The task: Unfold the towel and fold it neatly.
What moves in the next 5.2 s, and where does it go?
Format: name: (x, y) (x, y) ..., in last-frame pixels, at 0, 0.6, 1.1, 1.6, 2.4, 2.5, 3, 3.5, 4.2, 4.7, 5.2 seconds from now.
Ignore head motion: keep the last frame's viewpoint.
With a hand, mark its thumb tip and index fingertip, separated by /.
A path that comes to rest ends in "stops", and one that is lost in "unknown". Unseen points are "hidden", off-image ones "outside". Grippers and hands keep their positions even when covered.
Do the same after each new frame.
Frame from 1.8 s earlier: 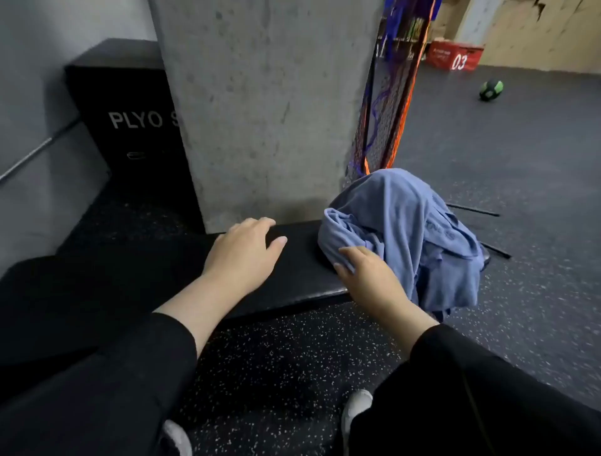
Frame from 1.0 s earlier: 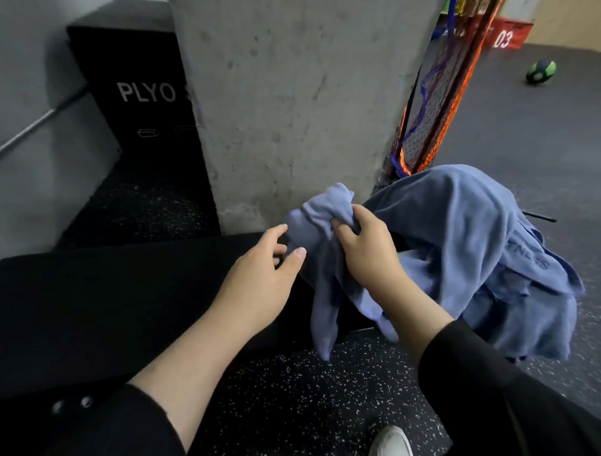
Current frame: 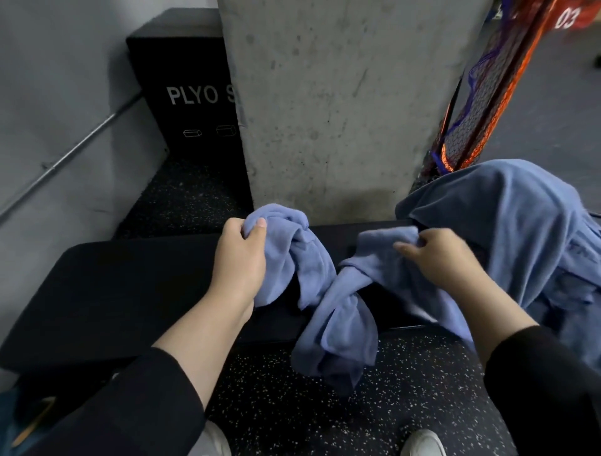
blue microfiber towel: (296, 259) (310, 273) (315, 280) (300, 273) (286, 281) (280, 271) (282, 196) (291, 281) (294, 281) (291, 280) (285, 275)
blue microfiber towel: (376, 277) (366, 308) (395, 288) (407, 266) stops
left hand: (256, 216)/(260, 230) (270, 228)/(272, 238) (268, 219)/(272, 224) (257, 209)/(264, 216) (189, 245)/(190, 253) (180, 223)/(171, 246) (171, 93)/(160, 67) (274, 295)/(255, 305) (240, 250)/(237, 244) (271, 276)/(262, 281) (229, 234)/(238, 219)
right hand: (396, 245)/(418, 255) (379, 268)/(369, 265) (372, 273)/(370, 267) (301, 241)/(305, 207) (330, 209)/(352, 220) (339, 200)/(362, 214) (356, 91)/(366, 69) (304, 289)/(325, 289) (339, 257)/(342, 253) (320, 266)/(331, 272) (322, 234)/(320, 219)

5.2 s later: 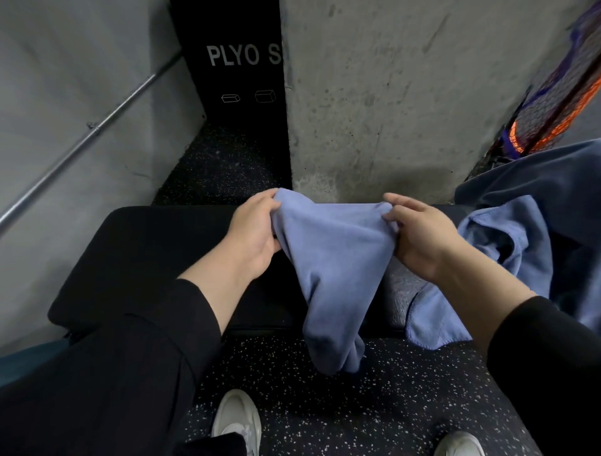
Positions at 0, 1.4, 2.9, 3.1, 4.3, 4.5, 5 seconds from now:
blue microfiber towel: (336, 259) (333, 240) (323, 235) (322, 225) (313, 253) (313, 265) (312, 292)
left hand: (276, 207)/(287, 191) (268, 210)/(274, 203) (265, 240)/(266, 240) (246, 226)/(249, 237) (226, 262)/(223, 277) (228, 285)/(218, 302) (216, 261)/(212, 272)
right hand: (382, 214)/(379, 198) (382, 216)/(384, 200) (380, 244)/(378, 227) (406, 224)/(405, 220) (388, 275)/(402, 286) (391, 289)/(406, 301) (397, 252)/(411, 278)

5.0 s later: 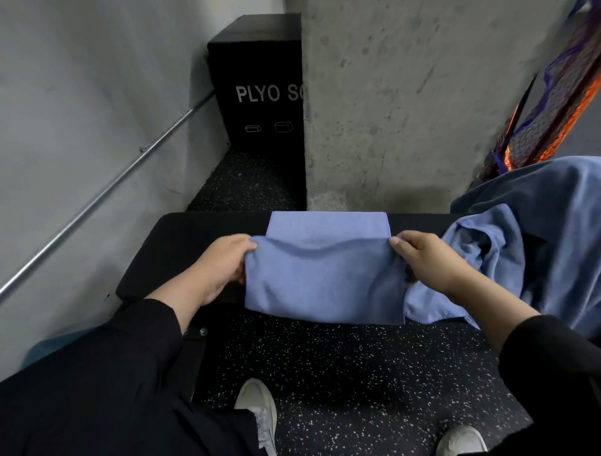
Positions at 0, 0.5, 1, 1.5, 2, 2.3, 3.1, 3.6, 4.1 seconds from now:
blue microfiber towel: (327, 270) (330, 253) (335, 274) (334, 263) (329, 268) (330, 274) (329, 269) (330, 280) (330, 278)
left hand: (254, 245)/(252, 254) (268, 208)/(267, 218) (285, 247)/(275, 256) (262, 202)/(267, 215) (286, 226)/(280, 238) (283, 238)/(271, 250) (290, 223)/(283, 236) (276, 243)/(264, 253) (276, 223)/(271, 237)
right hand: (392, 240)/(403, 260) (381, 214)/(382, 231) (375, 247)/(384, 259) (397, 203)/(390, 226) (373, 220)/(379, 236) (370, 252)/(373, 251) (375, 219)/(381, 238) (376, 246)/(385, 260) (383, 221)/(388, 234)

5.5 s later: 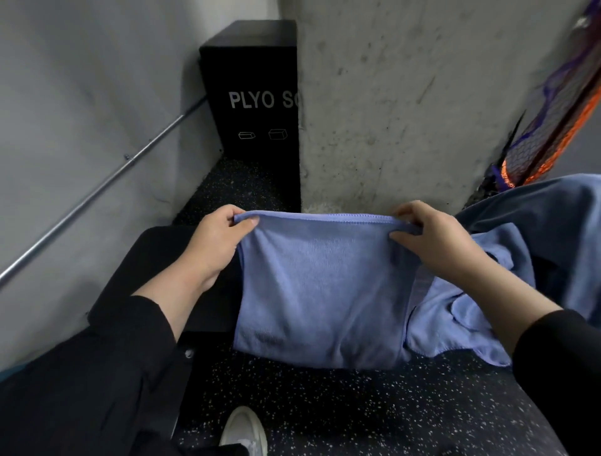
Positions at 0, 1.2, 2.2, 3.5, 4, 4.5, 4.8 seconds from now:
blue microfiber towel: (327, 290) (352, 326) (322, 284) (318, 288) (317, 302) (316, 286) (315, 286)
left hand: (257, 216)/(253, 226) (168, 181)/(172, 204) (300, 273)/(297, 248) (243, 321)/(227, 327) (238, 269)/(235, 281) (251, 247)/(244, 251) (284, 260)/(288, 242)
right hand: (392, 234)/(397, 221) (540, 155)/(529, 177) (346, 277)/(350, 250) (396, 309)/(392, 317) (383, 262)/(386, 275) (371, 243)/(382, 251) (343, 246)/(348, 237)

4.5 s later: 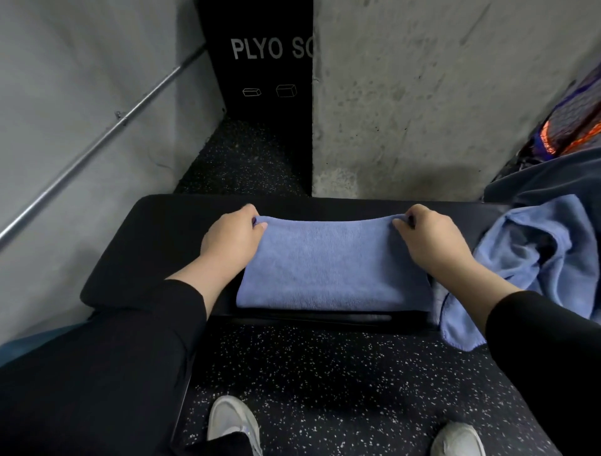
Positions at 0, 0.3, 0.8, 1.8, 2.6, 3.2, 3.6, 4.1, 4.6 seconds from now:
blue microfiber towel: (333, 265) (333, 266) (330, 267) (343, 251) (353, 251) (355, 242) (349, 275) (341, 265) (341, 256)
left hand: (259, 220)/(252, 225) (297, 236)/(301, 215) (310, 272)/(310, 235) (301, 282)/(309, 266) (329, 298)/(331, 281) (328, 295)/(330, 284) (318, 275)/(312, 286) (298, 238)/(308, 236) (307, 220)/(306, 194)
right hand: (399, 218)/(411, 227) (368, 221)/(373, 210) (332, 280)/(342, 240) (348, 275)/(349, 269) (376, 301)/(381, 292) (393, 281)/(403, 288) (401, 279)/(416, 296) (385, 263)/(382, 257) (376, 227)/(391, 214)

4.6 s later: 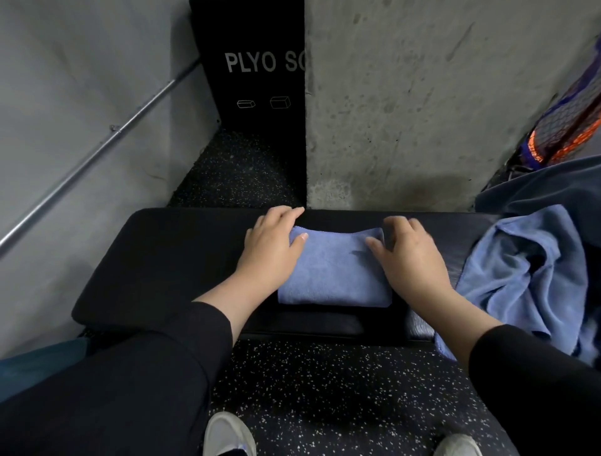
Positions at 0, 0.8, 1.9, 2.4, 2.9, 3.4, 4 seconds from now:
blue microfiber towel: (335, 268) (340, 276) (346, 276) (345, 275) (321, 258) (180, 260) (89, 252)
left hand: (301, 233)/(300, 207) (306, 279)/(306, 259) (323, 267)/(326, 243) (334, 293)/(326, 247) (288, 247)/(284, 235) (209, 261)/(199, 240) (124, 267)/(109, 249)
right hand: (370, 239)/(384, 226) (363, 317)/(354, 277) (372, 259)/(372, 258) (365, 294)/(361, 247) (363, 205)/(356, 213) (253, 203)/(256, 218) (160, 226)/(166, 201)

